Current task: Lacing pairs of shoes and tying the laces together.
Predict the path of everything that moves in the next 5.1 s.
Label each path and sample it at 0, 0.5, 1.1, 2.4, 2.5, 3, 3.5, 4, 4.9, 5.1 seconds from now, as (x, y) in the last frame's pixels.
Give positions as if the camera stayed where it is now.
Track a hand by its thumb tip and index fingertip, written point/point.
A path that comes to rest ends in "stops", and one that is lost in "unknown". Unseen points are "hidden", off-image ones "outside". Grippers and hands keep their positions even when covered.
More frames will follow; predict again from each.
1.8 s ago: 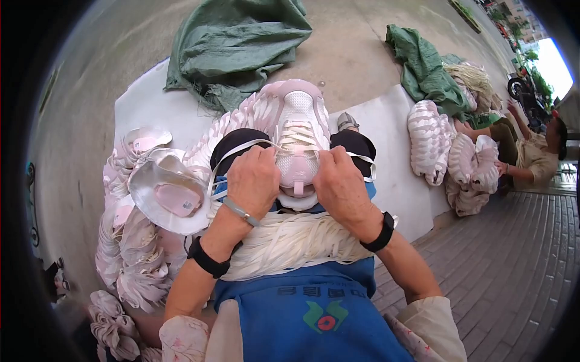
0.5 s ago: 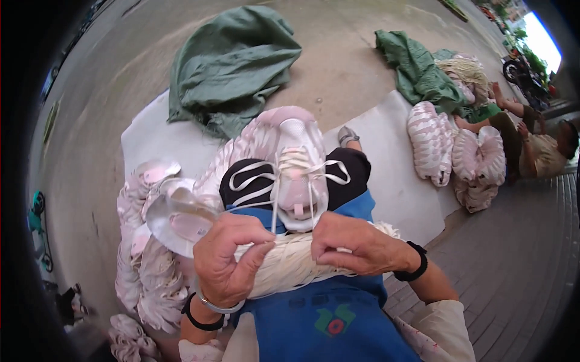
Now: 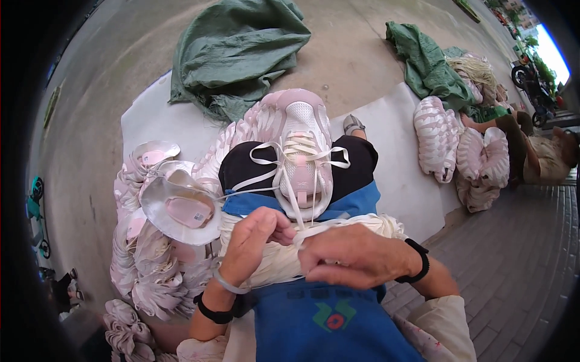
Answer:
left hand: (271, 216)/(283, 210) (275, 181)/(287, 196) (186, 192)/(194, 212) (243, 212)/(243, 210) (239, 201)/(239, 201) (266, 215)/(261, 213) (264, 177)/(263, 174) (267, 178)/(267, 174) (279, 168)/(277, 173) (286, 172)/(282, 174)
right hand: (314, 280)/(313, 270) (365, 188)/(347, 178) (417, 159)/(398, 147) (370, 205)/(367, 203) (378, 194)/(376, 194) (368, 191)/(369, 192) (343, 172)/(340, 169) (334, 173)/(338, 173) (339, 172)/(340, 174) (336, 181)/(335, 181)

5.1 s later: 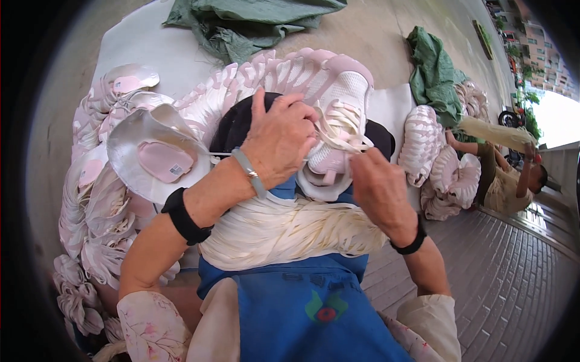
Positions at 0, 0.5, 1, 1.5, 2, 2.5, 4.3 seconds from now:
pink and white shoe upper: (337, 131) (337, 130) (339, 132) (350, 126) (343, 128) stops
left hand: (310, 145)/(304, 145) (297, 156)/(301, 141) (296, 151)/(311, 144) (351, 182)/(361, 179) (335, 156)/(333, 152) (344, 159)/(340, 151) (351, 80)/(340, 82)
right hand: (358, 169)/(358, 169) (344, 174)/(361, 156) (344, 170)/(358, 163) (342, 169)/(352, 165) (357, 163)/(359, 162) (362, 159)/(363, 163) (345, 170)/(370, 145)

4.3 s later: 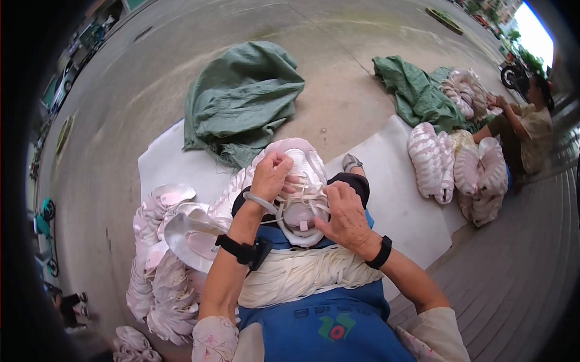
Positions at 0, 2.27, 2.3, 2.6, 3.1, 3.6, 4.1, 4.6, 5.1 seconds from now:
pink and white shoe upper: (195, 240) (290, 204) (286, 205) (297, 199) (297, 199) (302, 190) (298, 195) (288, 195) (292, 192)
pink and white shoe upper: hidden (215, 235) (215, 235) (198, 233) (188, 229) (222, 204) stops
left hand: (291, 158)/(289, 162) (192, 253)/(190, 254) (192, 250)/(191, 250) (189, 238)/(183, 230) (225, 236)/(217, 224) (287, 212)/(283, 196) (280, 216)/(278, 201) (268, 151)/(268, 157) (274, 146)/(271, 151)
right hand: (320, 220)/(327, 194) (279, 210)/(275, 182) (272, 215)/(267, 187) (267, 231)/(252, 205) (322, 279)/(328, 267) (317, 212)/(326, 198) (316, 221)/(323, 207) (312, 221)/(319, 193) (313, 227)/(313, 196)

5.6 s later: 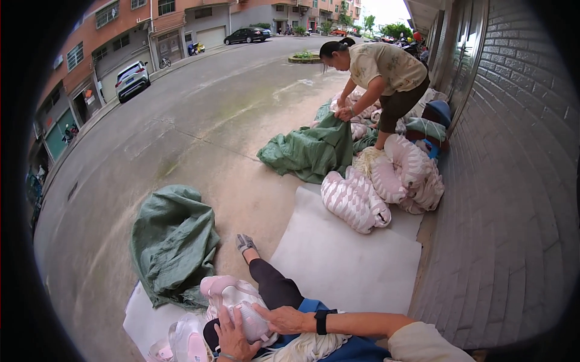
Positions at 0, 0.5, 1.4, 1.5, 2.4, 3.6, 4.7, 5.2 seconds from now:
cream flat shoelace: hidden hidden hidden hidden (346, 311) (350, 302) (458, 244) (343, 242)
left hand: (258, 343)/(236, 310) (253, 336)/(239, 317) (267, 334)/(255, 315) (269, 331)/(257, 312) (345, 346)/(326, 316) (350, 329)/(332, 312) (348, 328)/(332, 311) (322, 321)/(314, 302)
right hand: (270, 324)/(254, 303) (266, 321)/(253, 303) (271, 318)/(255, 299) (268, 315)/(255, 294) (350, 311)/(345, 311) (351, 302)/(349, 304) (514, 148)/(511, 147) (344, 242)/(338, 242)

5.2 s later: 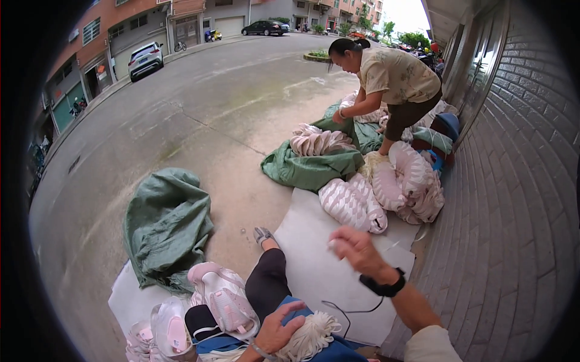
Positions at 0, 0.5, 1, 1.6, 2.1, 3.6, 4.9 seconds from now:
cream flat shoelace: (333, 244) (233, 315) (235, 317) (224, 293) (215, 321) (232, 310) (229, 313)
left hand: (303, 322)/(298, 301) (170, 300)/(184, 288) (221, 323)/(231, 321) (124, 337)/(132, 348) (231, 352)/(218, 355) (236, 353)/(232, 348) (235, 325)/(242, 330)
right hand: (334, 244)/(328, 244) (244, 320)/(241, 318) (249, 311)/(246, 307) (314, 235)/(314, 233) (252, 316)/(248, 313) (256, 289)/(257, 286) (251, 305)/(250, 302)

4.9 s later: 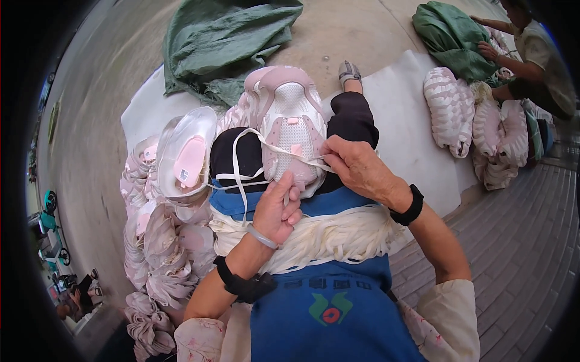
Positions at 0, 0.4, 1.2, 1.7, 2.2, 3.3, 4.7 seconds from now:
cream flat shoelace: (285, 152) (287, 151) (304, 160) stops
left hand: (285, 173)/(292, 184) (287, 187)/(295, 203) (288, 124)/(286, 116) (289, 120)/(286, 116) (289, 119)/(286, 116) (287, 121)/(283, 115) (283, 121)/(280, 116)
right hand: (327, 155)/(326, 150) (324, 117)/(325, 116) (311, 123)/(313, 116) (310, 120)/(312, 113) (308, 120)/(311, 113) (308, 118)/(306, 112) (308, 124)/(306, 114)

